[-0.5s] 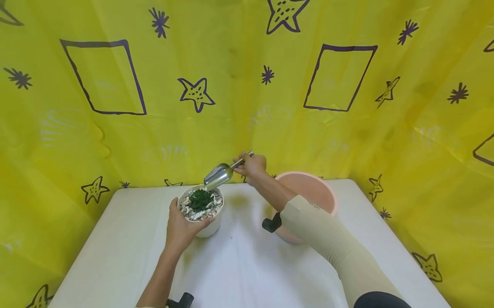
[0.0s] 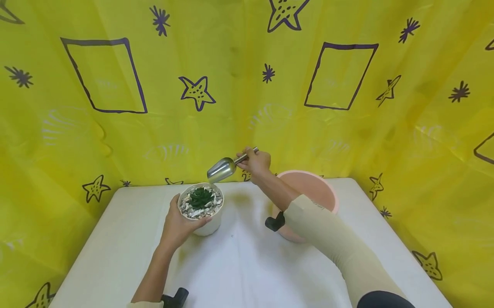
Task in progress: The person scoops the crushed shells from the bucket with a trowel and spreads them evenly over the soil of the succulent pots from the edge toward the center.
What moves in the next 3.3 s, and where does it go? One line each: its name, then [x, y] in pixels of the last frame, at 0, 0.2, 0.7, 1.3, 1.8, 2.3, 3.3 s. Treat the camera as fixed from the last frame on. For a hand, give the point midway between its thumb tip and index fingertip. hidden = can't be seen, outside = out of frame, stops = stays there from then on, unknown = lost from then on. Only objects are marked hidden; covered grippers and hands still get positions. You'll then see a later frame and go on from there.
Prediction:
metal scoop trowel: [225, 168] [226, 167] [247, 167] [300, 170] [302, 194] [301, 199] [298, 206]
right hand: [248, 149] [250, 149] [272, 143] [311, 139] [302, 165] [301, 175] [301, 188]

